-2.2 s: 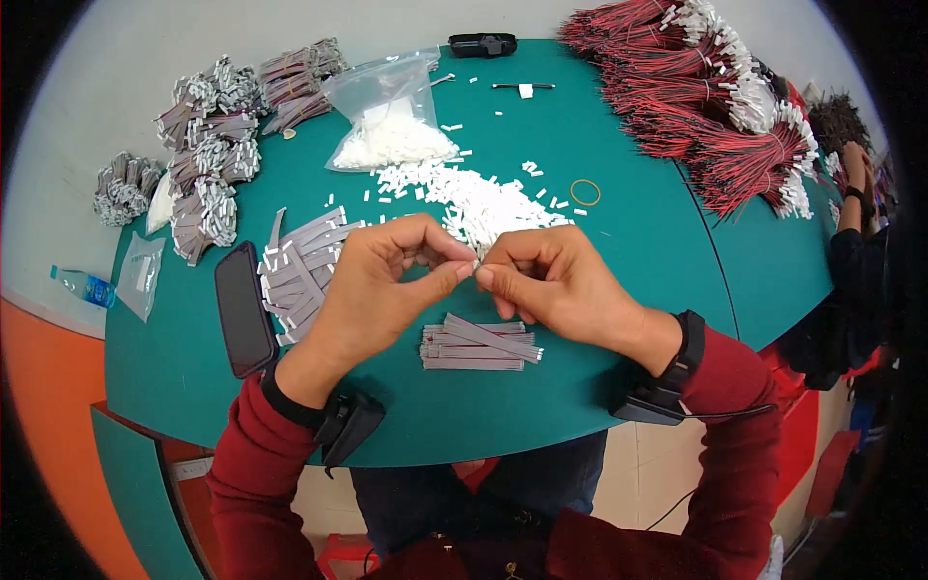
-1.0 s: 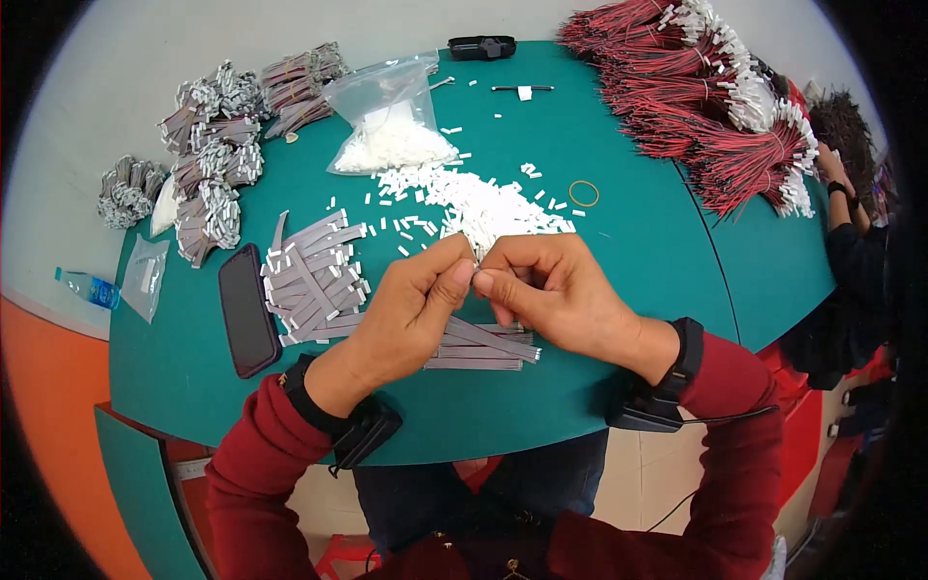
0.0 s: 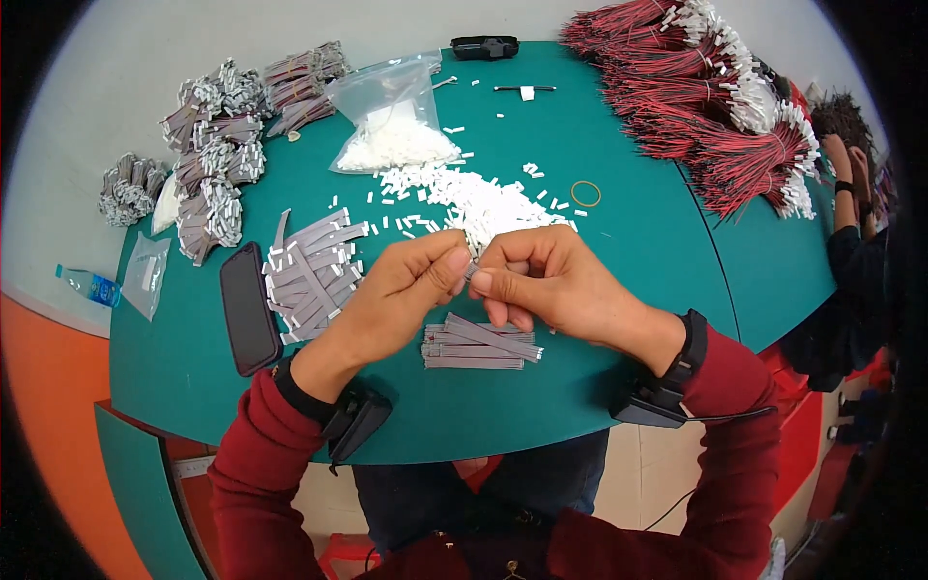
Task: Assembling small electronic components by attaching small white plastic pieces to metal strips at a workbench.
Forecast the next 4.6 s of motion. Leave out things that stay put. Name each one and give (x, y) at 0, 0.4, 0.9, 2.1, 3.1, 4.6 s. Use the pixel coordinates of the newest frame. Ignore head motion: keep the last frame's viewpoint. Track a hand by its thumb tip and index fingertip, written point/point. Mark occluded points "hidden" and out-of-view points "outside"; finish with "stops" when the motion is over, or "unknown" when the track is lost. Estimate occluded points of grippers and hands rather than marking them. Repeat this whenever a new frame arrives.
grey ribbon cable with white ends: (473, 271) (477, 269) (514, 287) (484, 266) (502, 267) (455, 273)
left hand: (469, 254)/(449, 292) (474, 256)/(461, 295) (463, 259)/(465, 238) (473, 272)/(473, 265) (451, 232)/(463, 244) (444, 232)/(421, 262)
right hand: (477, 282)/(485, 302) (481, 273)/(492, 301) (491, 253)/(486, 278) (497, 270)/(504, 265) (486, 256)/(495, 276) (479, 285)/(489, 314)

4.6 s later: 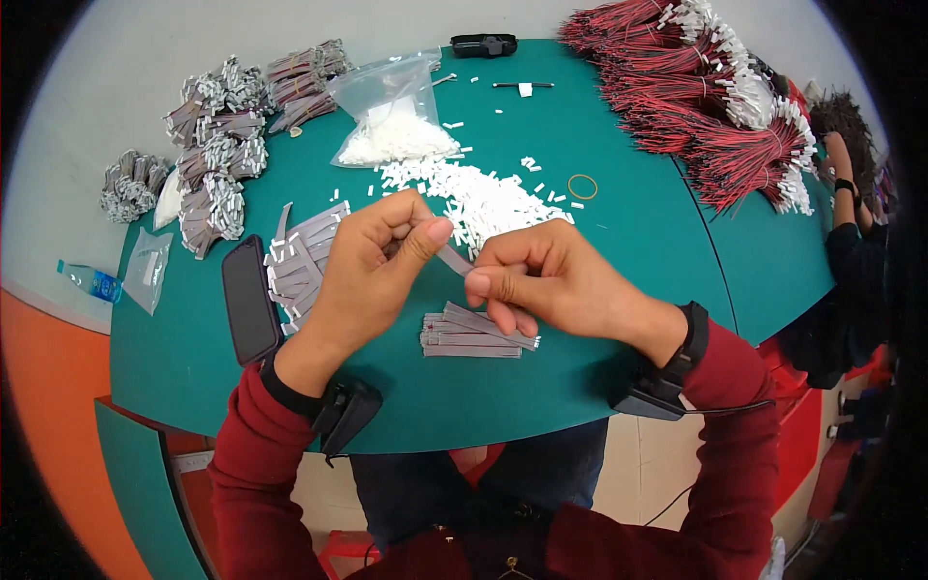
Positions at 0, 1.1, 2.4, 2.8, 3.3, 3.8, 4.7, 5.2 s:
grey ribbon cable with white ends: (455, 261) (289, 275) hidden hidden hidden hidden hidden hidden
grey ribbon cable strip: (487, 325) (473, 311) (470, 317) stops
grey ribbon cable with white ends: (283, 226) (283, 226) (283, 220) (293, 214) (318, 191) (335, 198) stops
left hand: (445, 221)/(423, 250) (297, 277)/(287, 270) (288, 222)/(285, 221) (287, 218)/(283, 209) (302, 200)/(304, 192) (342, 189)/(347, 180) (344, 190)/(346, 182) (333, 186)/(337, 177)
right hand: (479, 272)/(488, 301) (496, 326)/(502, 308) (494, 330)/(505, 315) stops

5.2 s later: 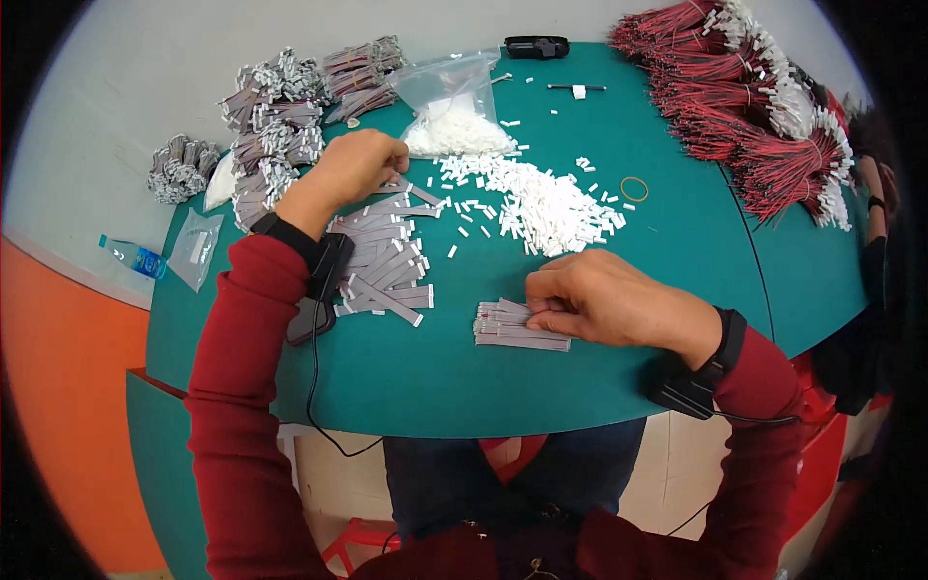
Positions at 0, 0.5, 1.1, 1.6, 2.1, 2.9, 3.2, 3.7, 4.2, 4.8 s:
grey ribbon cable strip: (516, 307) (517, 309) (524, 286) (539, 261) (560, 250) (561, 251) (560, 254) (560, 261) stops
left hand: (389, 177)/(394, 169) (371, 174)/(370, 166) (375, 196)/(371, 192) (497, 230)/(497, 221) (531, 224)/(530, 227) (534, 227)/(537, 232) stops
right hand: (544, 327)/(555, 313) (538, 321)/(547, 313) (519, 284)/(533, 286) (536, 250)/(535, 262) (550, 231)/(540, 245) (555, 241)/(545, 243) (558, 240)/(553, 248) (552, 247)/(548, 255) stops

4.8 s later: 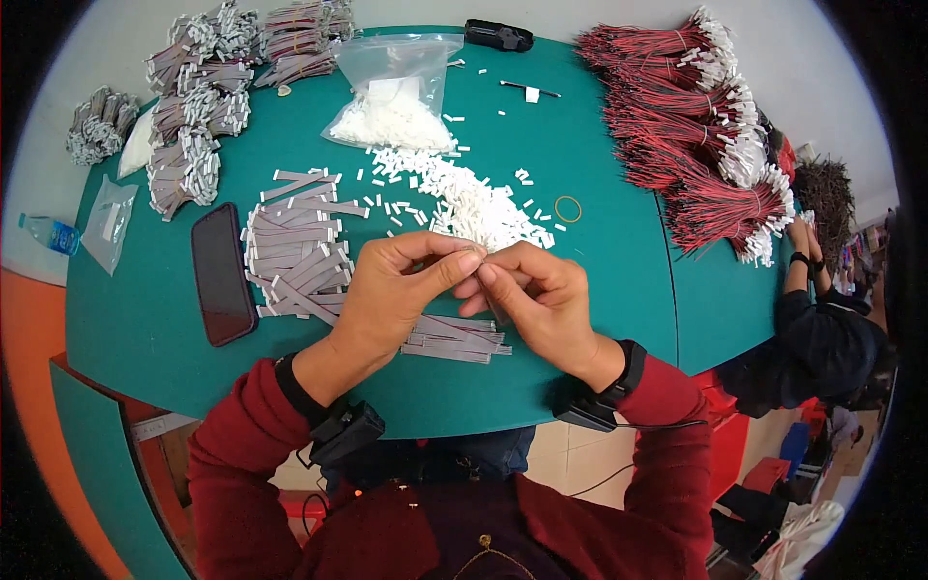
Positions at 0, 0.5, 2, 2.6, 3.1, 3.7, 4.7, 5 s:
grey ribbon cable strip: (492, 290) (490, 294) (502, 242) (493, 245) (489, 249) (488, 258) (512, 278) (486, 267)
small white plastic connector: hidden hidden hidden hidden (450, 252) (479, 267) (480, 259) (469, 254)
left hand: (468, 258)/(475, 256) (467, 264)/(474, 257) (450, 253)/(446, 240) (442, 261)/(442, 248) (440, 257)/(437, 248) (474, 274)/(472, 265) (471, 261)/(473, 256) (462, 253)/(470, 248)
right hand: (485, 277)/(477, 278) (488, 276)/(477, 285) (509, 236)/(498, 247) (499, 245)/(490, 257) (495, 249)/(488, 262) (498, 252)/(488, 263) (505, 245)/(493, 256) (493, 269)/(486, 279)

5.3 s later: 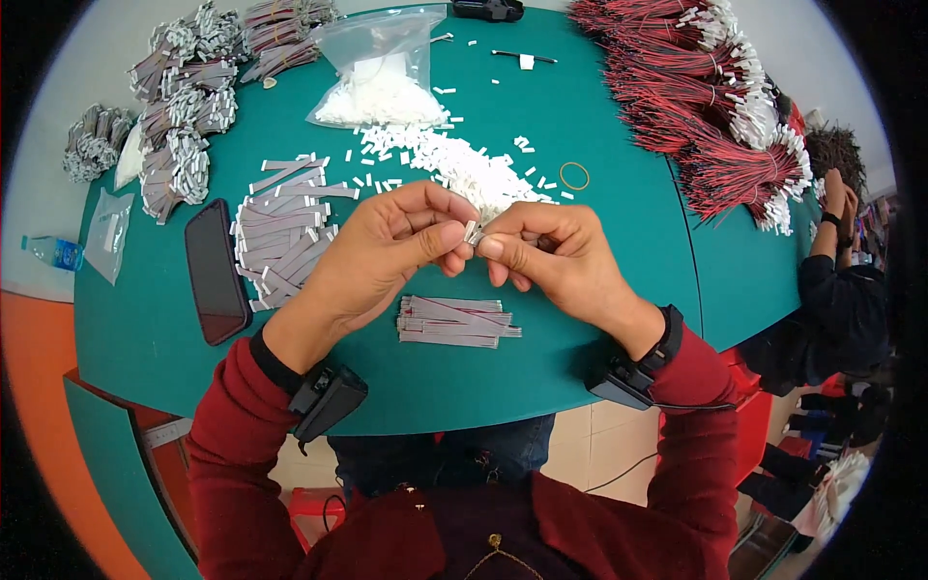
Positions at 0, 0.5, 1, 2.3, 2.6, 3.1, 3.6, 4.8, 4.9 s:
grey ribbon cable strip: (483, 241) (484, 242) (484, 243) (489, 244) (489, 244) (483, 236) (480, 255) (514, 221) (511, 229)
small white plastic connector: (470, 231) (473, 234) (473, 236) (483, 240) (483, 240) (474, 230) (473, 250) (504, 278) (510, 284)
left hand: (460, 232)/(469, 221) (464, 237)/(473, 225) (463, 234)/(477, 227) (476, 250)/(480, 242) (472, 253)/(478, 236) (460, 210)/(472, 224) (473, 239)/(457, 262) (481, 273)/(473, 265) (477, 256)/(471, 246)
right hand: (490, 247)/(486, 258) (488, 246)/(485, 257) (487, 246)/(485, 259) (491, 252)/(492, 270) (491, 252)/(495, 270) (488, 240)/(489, 260) (478, 264)/(483, 289) (524, 185)/(515, 201) (519, 196)/(507, 212)

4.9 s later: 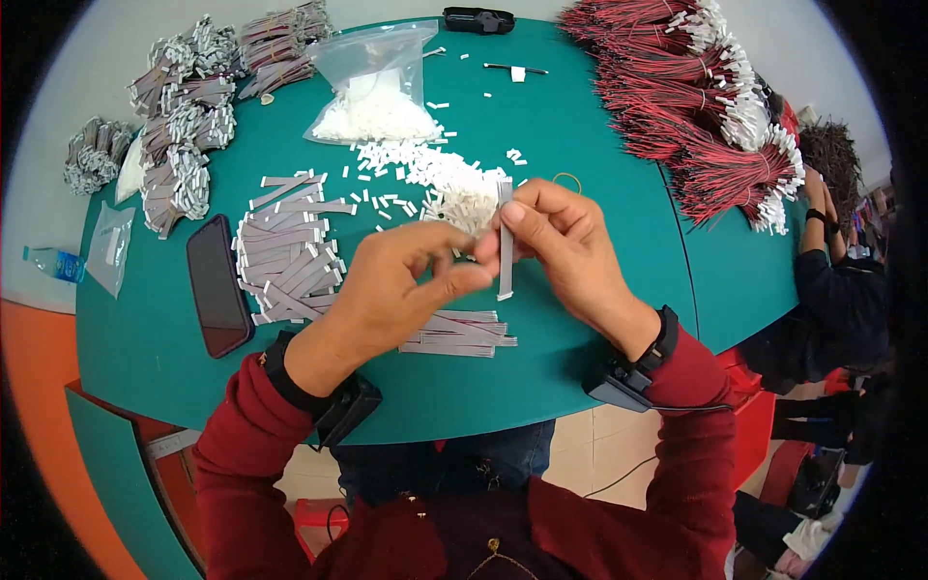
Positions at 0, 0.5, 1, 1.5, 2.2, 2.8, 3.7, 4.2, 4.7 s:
grey ribbon cable strip: (505, 242) (482, 270) (482, 269) (484, 279) (484, 273) (482, 271) (484, 280) (494, 277) (496, 279)
small white plastic connector: (505, 296) (495, 314) (493, 314) (501, 315) (498, 312) (495, 311) (499, 315) (514, 306) (516, 307)
left hand: (473, 269)/(467, 259) (460, 240)/(463, 240) (458, 235)/(462, 239) (462, 243)/(467, 239) stops
right hand: (511, 210)/(500, 226) (482, 249)/(474, 264) (483, 248)/(472, 262) unknown

